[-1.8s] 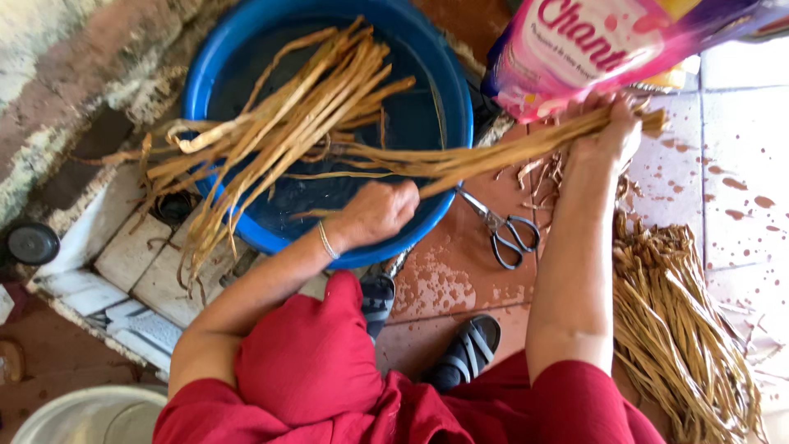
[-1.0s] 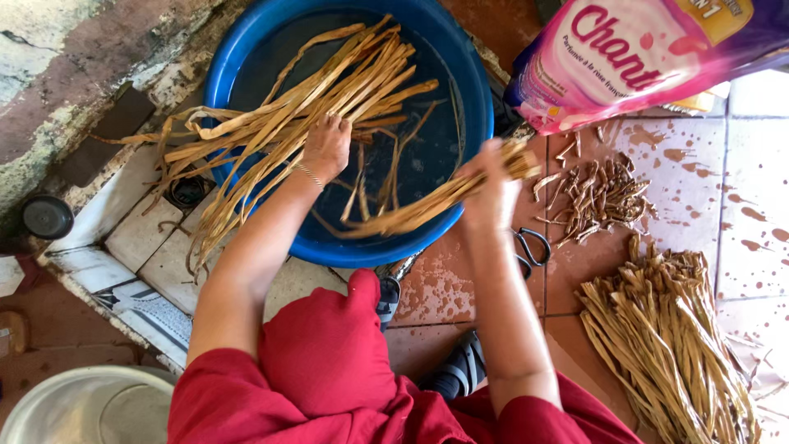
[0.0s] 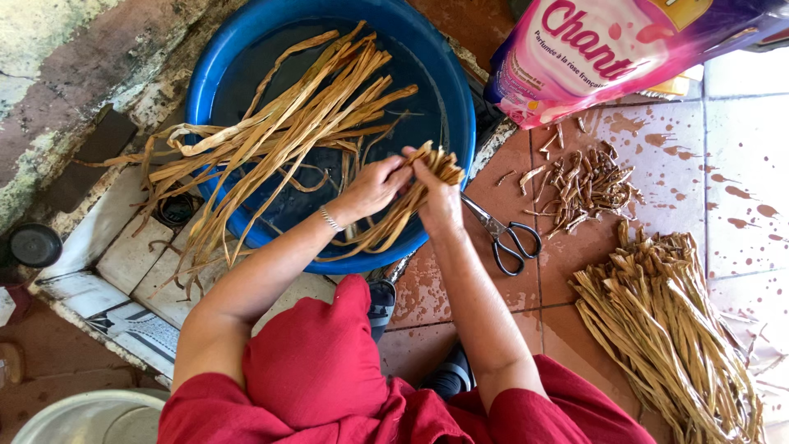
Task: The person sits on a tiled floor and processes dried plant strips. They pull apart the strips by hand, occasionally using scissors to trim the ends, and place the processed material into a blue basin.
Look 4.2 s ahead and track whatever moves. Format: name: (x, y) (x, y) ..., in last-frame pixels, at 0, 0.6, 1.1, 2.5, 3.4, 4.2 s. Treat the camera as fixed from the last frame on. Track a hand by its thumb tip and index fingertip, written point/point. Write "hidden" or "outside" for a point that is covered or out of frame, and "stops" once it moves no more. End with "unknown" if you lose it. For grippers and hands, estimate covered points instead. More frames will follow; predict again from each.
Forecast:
bundle of dried plant strips: (404, 206) (444, 176) (518, 150) (485, 121) (363, 171) (259, 153)
left hand: (408, 174)/(410, 172) (417, 181)/(409, 180) (396, 190)/(391, 188) (378, 192)/(378, 175) (330, 205)/(333, 196) (325, 183)/(322, 163)
right hand: (423, 161)/(421, 149) (502, 131)/(481, 135) (650, 103)/(640, 104) (669, 33)/(644, 43) (365, 199)/(344, 171) (341, 197)/(335, 134)

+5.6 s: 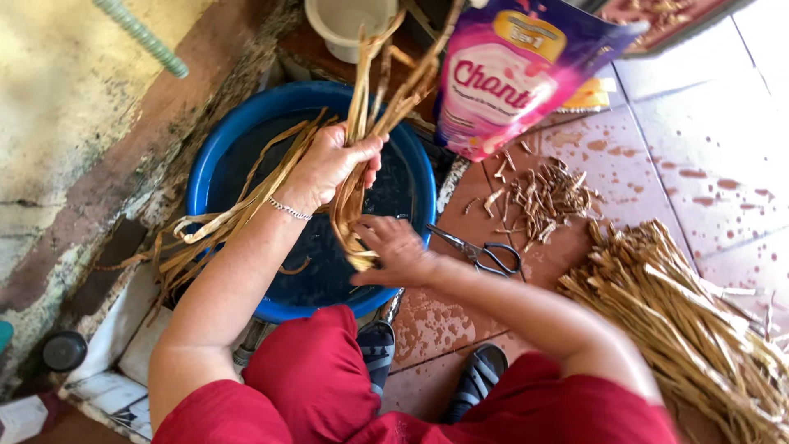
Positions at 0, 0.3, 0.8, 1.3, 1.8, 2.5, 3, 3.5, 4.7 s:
black-handled scissors: (478, 254) (471, 249) (462, 243) (465, 260) (488, 256) (493, 267) (494, 263) (513, 248) (490, 259)
bundle of dried plant strips: (357, 148) (395, 154) (414, 158) (399, 166) (406, 175) (421, 187) (421, 195) stops
left hand: (381, 144)/(381, 145) (414, 174)/(414, 164) (433, 160)/(428, 175) (422, 181)/(414, 177) (428, 185)/(420, 189) (443, 194)/(435, 194) (442, 207)/(438, 206) (436, 218)/(431, 215) (431, 192)/(435, 197)
right hand: (360, 279)/(360, 236) (458, 266)/(465, 250) (467, 264)/(465, 248) (463, 272)/(476, 253) (481, 269)/(470, 254) (478, 276)/(475, 262) (481, 269)/(477, 255) (500, 257)/(504, 234) (487, 276)/(472, 249)

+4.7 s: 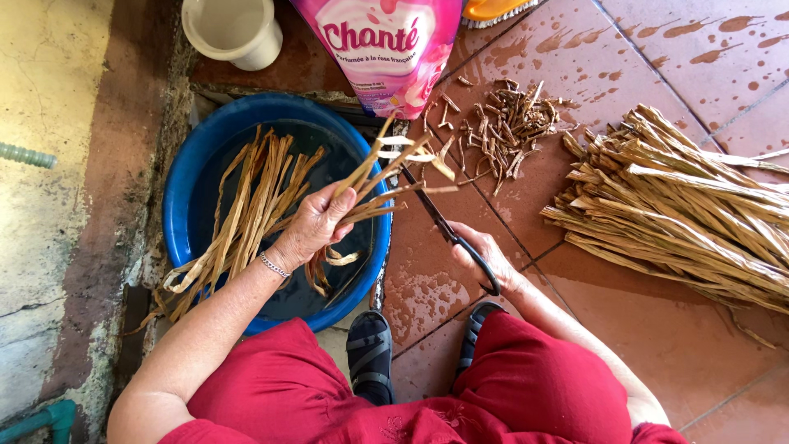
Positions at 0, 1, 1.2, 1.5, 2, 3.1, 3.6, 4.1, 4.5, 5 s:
black-handled scissors: (449, 232) (463, 222) (460, 220) (475, 213) (446, 238) (449, 237) (443, 236) stops
bundle of dried plant strips: (343, 200) (352, 214) (356, 217) (347, 206) (296, 186) (296, 192) (301, 195) stops
left hand: (351, 193)/(367, 193) (366, 218)/(371, 193) (370, 223)/(376, 197) (361, 215)/(365, 190) (304, 178)/(320, 174) (296, 186)/(315, 185) (307, 199)/(327, 197) (307, 200)/(326, 195) (313, 203)/(333, 200) (316, 203)/(333, 198)
right hand: (452, 250)/(440, 225) (456, 248)/(463, 208) (454, 244)/(457, 212) (467, 230)/(463, 215) (449, 255)/(435, 238) (445, 260)/(437, 231) (455, 252)/(425, 231) (451, 258)/(430, 235) (454, 254)/(423, 231) (454, 257)/(423, 237)

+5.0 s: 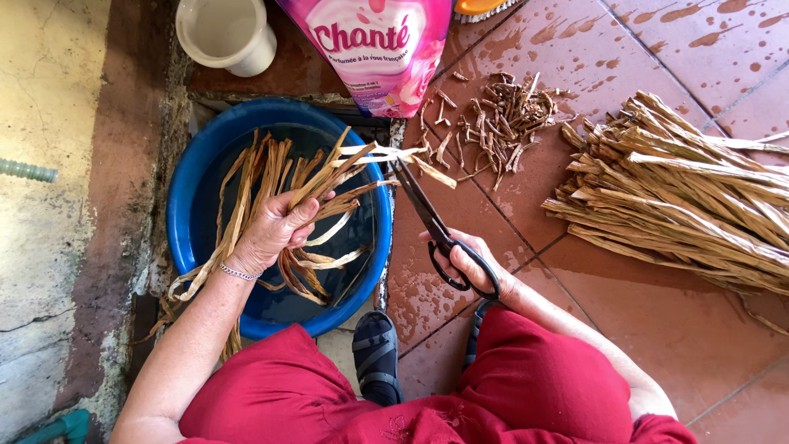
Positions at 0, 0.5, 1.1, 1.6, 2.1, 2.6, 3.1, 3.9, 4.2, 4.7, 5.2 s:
black-handled scissors: (441, 234) (451, 223) (441, 235) (440, 240) (451, 232) (452, 224) (454, 245) (442, 243) stops
bundle of dried plant strips: (302, 201) (312, 208) (309, 205) (307, 205) (307, 205) (310, 206) (292, 195) (345, 197) (421, 184) (731, 191) outside
left hand: (315, 203)/(332, 198) (322, 213)/(340, 210) (322, 208)/(337, 204) (320, 205)/(338, 199) (317, 205)/(335, 200) (324, 211)/(342, 207) (295, 192)/(316, 190) (352, 201)/(367, 186) (422, 206)/(431, 181) (377, 208)/(378, 179) (364, 207)/(365, 181)
right hand: (454, 253)/(423, 234) (460, 239)/(434, 214) (443, 255)/(427, 227) (445, 258)/(426, 236) (458, 243)/(439, 236) (455, 231)/(442, 227) (445, 260)/(454, 232) (395, 273)/(389, 229) (377, 256)/(380, 237) (715, 185)/(713, 180) outside

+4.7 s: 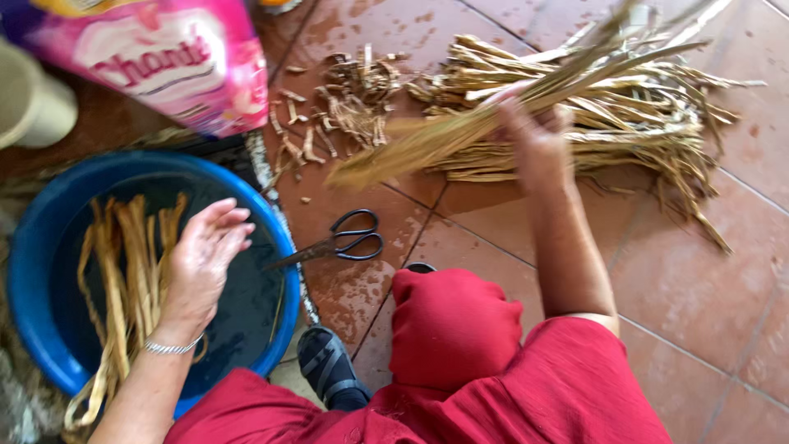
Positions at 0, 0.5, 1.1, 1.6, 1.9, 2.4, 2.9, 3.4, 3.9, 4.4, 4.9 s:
black-handled scissors: (330, 247) (330, 247) (330, 247) (330, 247) (308, 234) (334, 179) (338, 174) (219, 220) stops
bundle of dried plant strips: (518, 105) (609, 105) hidden hidden hidden hidden hidden hidden hidden hidden hidden
loose bunch of long dried plant strips: (123, 284) (123, 284) (137, 276) (147, 311) (185, 326) (177, 323) (178, 316) (128, 349) stops
thin bundle of dried plant strips: hidden hidden hidden hidden hidden hidden hidden (239, 238) (235, 252) (256, 229) (287, 204)
left hand: (240, 234)/(232, 205) (229, 238)/(222, 212) (169, 276)/(163, 268) (194, 289)/(166, 284) (238, 304)/(215, 283) (225, 284)/(211, 276) (225, 266)/(225, 268) (249, 280)/(242, 277) (237, 235)/(245, 230) (249, 224)/(261, 234) (267, 229)/(278, 235)
right hand: (505, 104)/(504, 101) (643, 87)/(645, 93) (646, 109)/(660, 125) (373, 157)/(381, 143) (334, 245)/(318, 212) (361, 180)/(348, 160) (364, 174)/(353, 148) (215, 173)/(218, 171) (220, 223)/(214, 232) (246, 186)/(244, 202) (290, 120)/(285, 128)

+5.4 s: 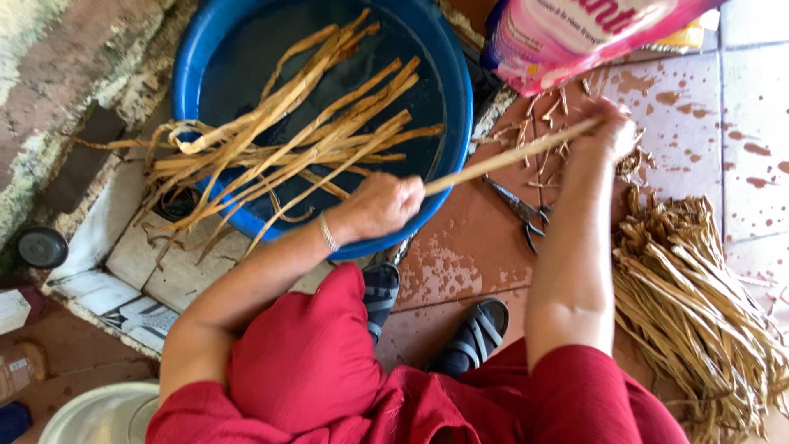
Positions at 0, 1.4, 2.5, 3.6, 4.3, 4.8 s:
thin bundle of dried plant strips: (487, 165) (393, 192) (423, 175) (401, 199) stops
left hand: (425, 198)/(416, 201) (368, 177)/(369, 177) (330, 192)/(326, 204) (329, 135)/(328, 134) (376, 183)/(374, 166) (408, 169)/(400, 173)
right hand: (610, 100)/(605, 106) (421, 145)/(418, 139) (542, 129)/(528, 130) (426, 147)/(420, 143) (415, 147)/(412, 141) (422, 145)/(413, 145)

